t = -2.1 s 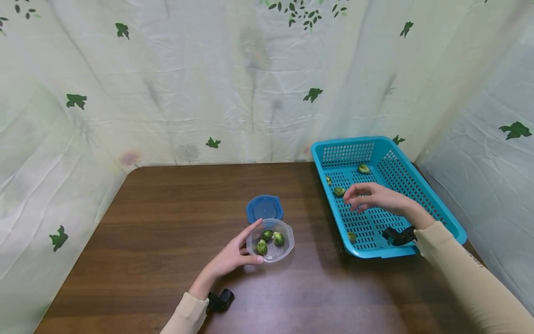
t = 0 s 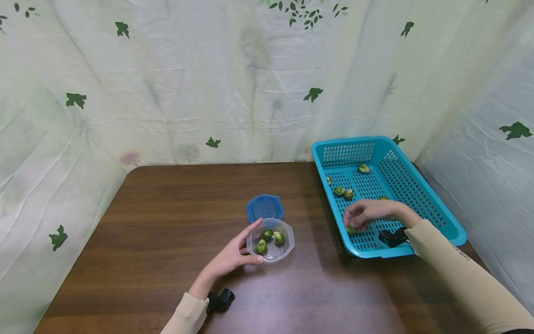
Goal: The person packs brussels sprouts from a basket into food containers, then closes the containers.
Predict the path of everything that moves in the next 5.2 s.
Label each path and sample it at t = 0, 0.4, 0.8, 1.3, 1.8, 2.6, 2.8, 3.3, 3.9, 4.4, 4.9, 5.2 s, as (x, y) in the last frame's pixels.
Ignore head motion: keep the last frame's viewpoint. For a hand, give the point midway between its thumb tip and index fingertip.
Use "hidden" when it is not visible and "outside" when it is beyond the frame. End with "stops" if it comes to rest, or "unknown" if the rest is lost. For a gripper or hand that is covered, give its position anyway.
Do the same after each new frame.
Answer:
green brussels sprout: (351, 230) (349, 221) (351, 213) (348, 208) (336, 206) (310, 215) (303, 218) (289, 227) (276, 243) (277, 250) stops
right hand: (341, 226) (341, 219) (342, 210) (340, 205) (329, 205) (302, 213) (295, 215) (279, 225) (267, 241) (272, 236) (281, 225) (293, 213)

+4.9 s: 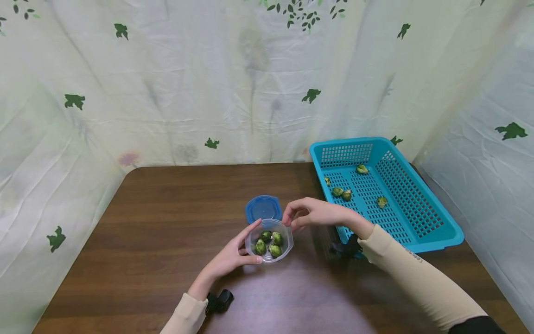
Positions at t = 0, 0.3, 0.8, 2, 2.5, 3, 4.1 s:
right hand: (280, 225) (291, 213) (311, 196) (342, 181) (342, 185) (342, 187) (338, 194)

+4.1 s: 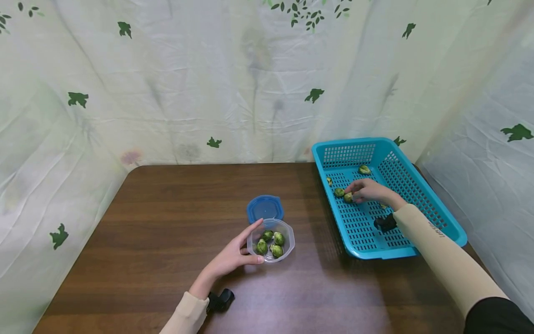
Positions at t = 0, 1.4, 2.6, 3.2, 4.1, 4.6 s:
green brussels sprout with pale stem: (349, 198) (345, 189) (334, 191) (318, 204) (287, 227) (276, 238)
right hand: (341, 195) (339, 185) (325, 185) (307, 199) (276, 221) (267, 235)

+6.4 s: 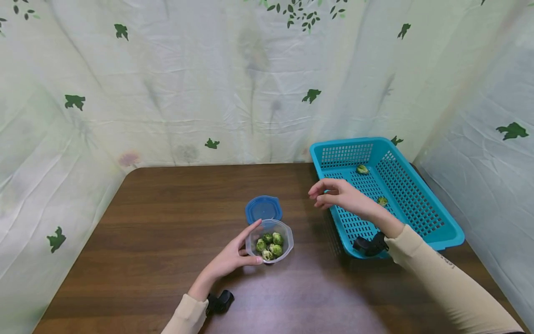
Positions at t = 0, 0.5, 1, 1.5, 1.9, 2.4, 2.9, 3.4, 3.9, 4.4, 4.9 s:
yellowish brussels sprout: (382, 201) (382, 201) (382, 201) (382, 201) (382, 201) (382, 201) (382, 202) (382, 204) (379, 197) (370, 191) (362, 190)
right hand: (305, 197) (328, 188) (348, 181) (360, 181) (367, 184) (370, 191) (370, 196) (372, 200) (369, 195) (361, 188) (350, 186)

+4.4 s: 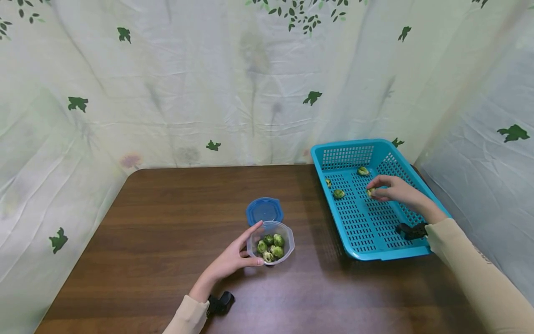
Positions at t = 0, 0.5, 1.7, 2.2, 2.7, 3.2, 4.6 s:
yellowish brussels sprout: (371, 193) (363, 191) (335, 195) (316, 205) (296, 218) (284, 228) (271, 246)
right hand: (362, 190) (351, 188) (325, 192) (306, 203) (286, 215) (274, 226) (273, 225)

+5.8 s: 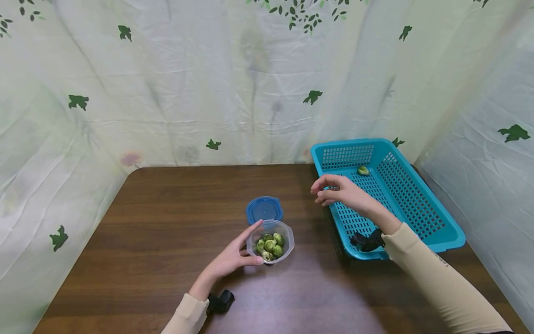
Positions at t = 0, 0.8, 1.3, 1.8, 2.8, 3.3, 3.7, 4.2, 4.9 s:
green brussels sprout: (339, 193) (339, 193) (339, 193) (339, 193) (339, 194) (341, 190) (343, 187) stops
right hand: (307, 193) (330, 181) (335, 180) (334, 184) (330, 191) (332, 187) (334, 183) stops

